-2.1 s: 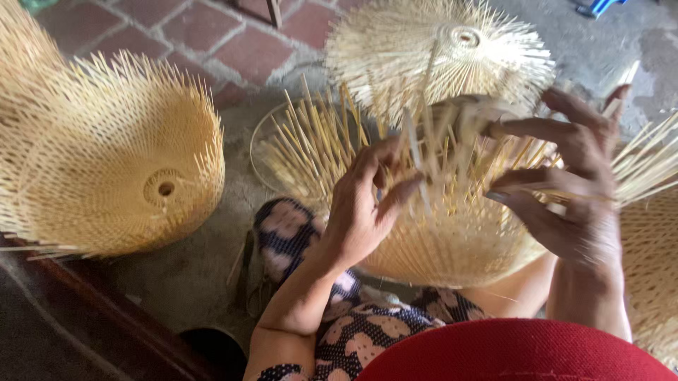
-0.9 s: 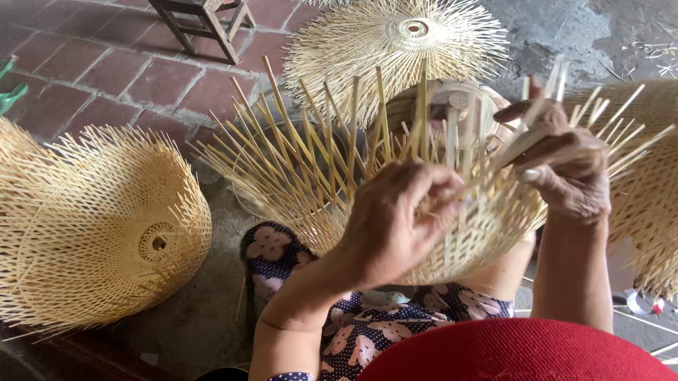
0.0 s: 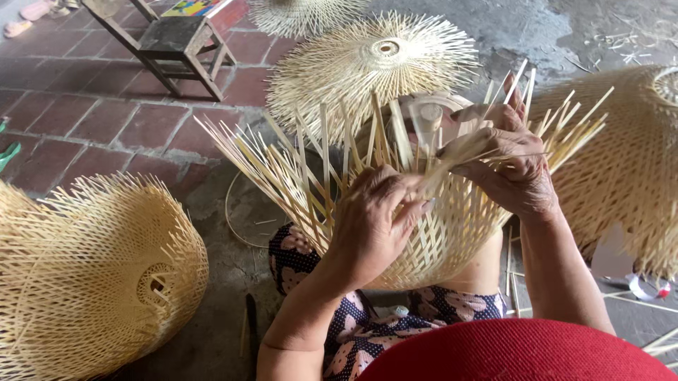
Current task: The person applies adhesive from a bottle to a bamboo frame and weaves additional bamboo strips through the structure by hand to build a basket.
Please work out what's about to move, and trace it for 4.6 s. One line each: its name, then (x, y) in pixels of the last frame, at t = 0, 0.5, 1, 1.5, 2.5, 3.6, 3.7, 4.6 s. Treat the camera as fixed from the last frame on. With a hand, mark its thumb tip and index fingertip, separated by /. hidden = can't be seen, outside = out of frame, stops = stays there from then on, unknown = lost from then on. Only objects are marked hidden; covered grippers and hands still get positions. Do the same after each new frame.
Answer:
partly woven bamboo basket with long loose strips: (408, 212) (405, 215) (410, 208) (422, 217) (405, 209) (404, 210) (407, 208) (400, 211)
left hand: (426, 205)/(415, 188) (427, 199)/(413, 188) (432, 211)/(427, 201) (422, 201)/(423, 208) (391, 196)/(371, 181) (406, 197)/(394, 196) (403, 201)/(393, 195) (383, 178)/(370, 166)
right hand: (453, 169)/(463, 162) (453, 193)/(454, 179) (438, 162)/(441, 139) (425, 187)/(431, 173) (430, 152)/(429, 149) (427, 156)/(425, 129) (418, 165)/(416, 125) (415, 161)/(405, 135)

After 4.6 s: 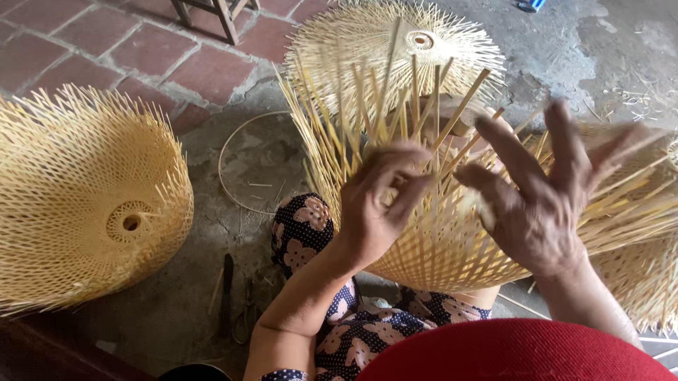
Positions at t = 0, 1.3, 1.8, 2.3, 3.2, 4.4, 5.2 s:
partly woven bamboo basket with long loose strips: (445, 212) (507, 207) (474, 206) (484, 210) (470, 204) (487, 206) (478, 204)
left hand: (435, 174)/(428, 158) (451, 171)/(451, 154) (505, 201)/(523, 152) (501, 205)/(503, 177) (507, 200)/(505, 188) (520, 213)/(519, 208) (518, 213)/(522, 204)
right hand: (471, 166)/(474, 136) (579, 197)/(569, 192) (543, 186)/(552, 185) (547, 175)/(565, 161) (541, 176)/(535, 174) (565, 184)/(577, 184) (564, 188)/(559, 179)

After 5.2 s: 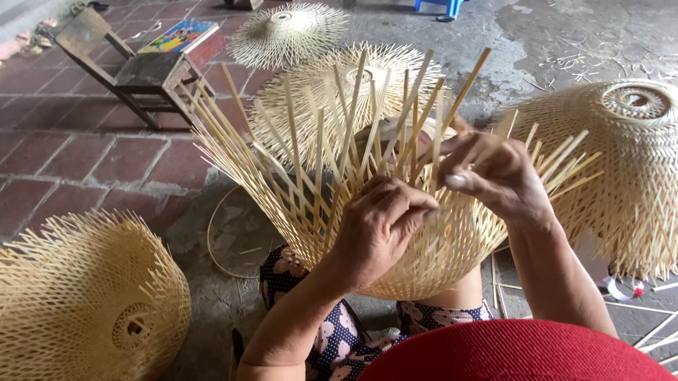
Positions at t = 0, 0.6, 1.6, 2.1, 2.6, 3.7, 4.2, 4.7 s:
partly woven bamboo basket with long loose strips: (397, 217) (394, 216) (391, 187) (389, 205) (389, 238) (402, 226) (401, 226) (408, 229)
left hand: (431, 214)/(428, 207) (378, 180)/(364, 143) unknown
right hand: (457, 182)/(455, 175) (441, 154)/(449, 160) (436, 155)/(450, 147) (440, 162)/(447, 154) (458, 178)/(457, 180) (414, 190)/(421, 180) (410, 180)/(404, 161) (411, 193)/(417, 173)

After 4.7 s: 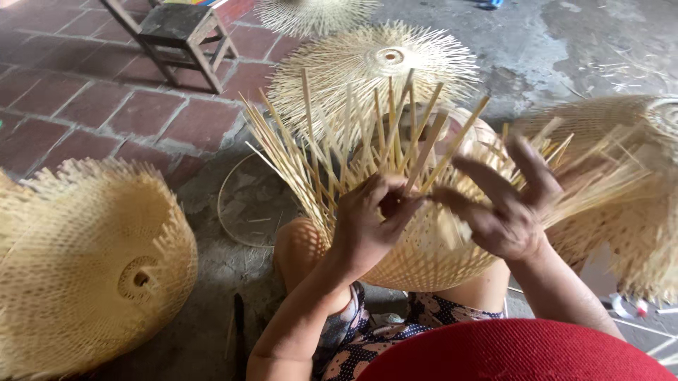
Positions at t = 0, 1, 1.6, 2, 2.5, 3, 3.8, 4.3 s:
partly woven bamboo basket with long loose strips: (424, 217) (410, 208) (409, 207) (409, 207) (408, 208) (410, 209) (415, 203) (421, 206)
left hand: (416, 200)/(407, 196) (386, 192)/(358, 171) (385, 191)/(367, 171) (378, 200)/(374, 175) (386, 199)/(372, 169) (389, 194)/(371, 165) (406, 205)/(390, 164) (401, 203)/(398, 206)
right hand: (432, 181)/(442, 161) (421, 180)/(426, 178) (416, 176)/(421, 171) (417, 173)/(424, 168) (417, 171)/(423, 165) (415, 175)/(422, 170) (427, 177)/(428, 180) (416, 176)/(411, 155)

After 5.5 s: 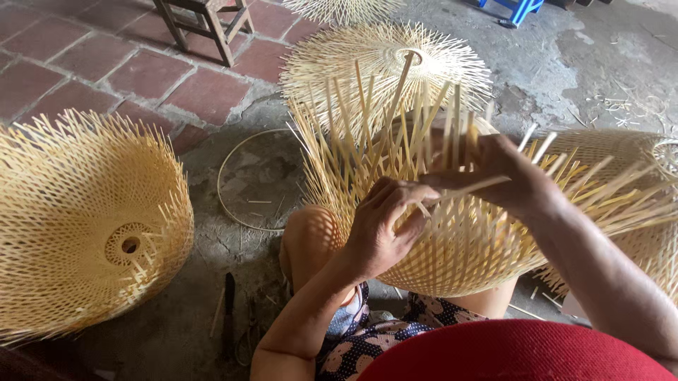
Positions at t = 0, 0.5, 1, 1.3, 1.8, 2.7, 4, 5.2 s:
partly woven bamboo basket with long loose strips: (450, 217) (439, 219) (438, 223) (436, 225) (419, 222) (455, 233) (464, 240) (454, 234)
left hand: (430, 212)/(427, 195) (427, 200)/(421, 197) (421, 191)/(414, 170) (384, 170)/(365, 139) (417, 213)/(407, 209) (465, 236)/(460, 229) (462, 237)/(463, 231) (459, 221)/(456, 220)
right hand: (438, 181)/(443, 169) (440, 170)/(451, 144) (449, 169)/(446, 170) (453, 171)/(453, 161) (540, 175)/(540, 176) (535, 200)/(534, 196) (520, 195)/(521, 196) (487, 193)/(490, 166)

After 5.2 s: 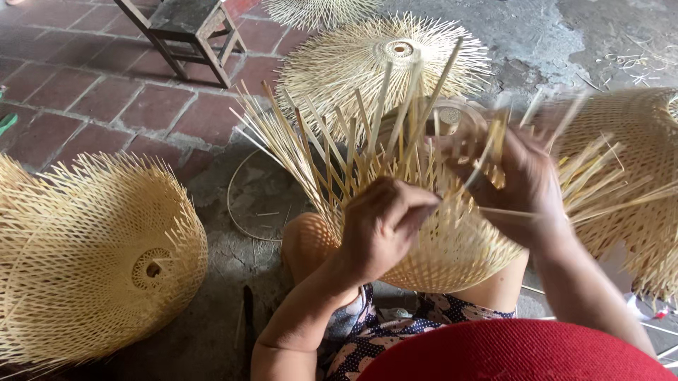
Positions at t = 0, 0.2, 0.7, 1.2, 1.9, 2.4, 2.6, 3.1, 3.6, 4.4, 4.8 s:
partly woven bamboo basket with long loose strips: (429, 217) (424, 216) (422, 212) (420, 206) (428, 208) (431, 209) (433, 208) (428, 212) stops
left hand: (435, 203)/(430, 202) (427, 205)/(426, 201) (429, 204)/(420, 206) (407, 189)/(388, 163) (406, 195)/(384, 152) (408, 192)/(390, 170) (416, 201)/(395, 187) (412, 198)/(392, 187) (404, 191)/(390, 184) (401, 178)/(388, 163) (365, 162)/(356, 159)
right hand: (454, 172)/(454, 144) (443, 173)/(444, 164) (433, 174)/(433, 144) (434, 155)/(437, 154) (437, 148)/(444, 146) (437, 155)/(439, 157) (437, 167)/(442, 158) (444, 170)/(455, 169) (418, 167)/(426, 155) (425, 151)/(423, 151) (435, 151)/(439, 164)

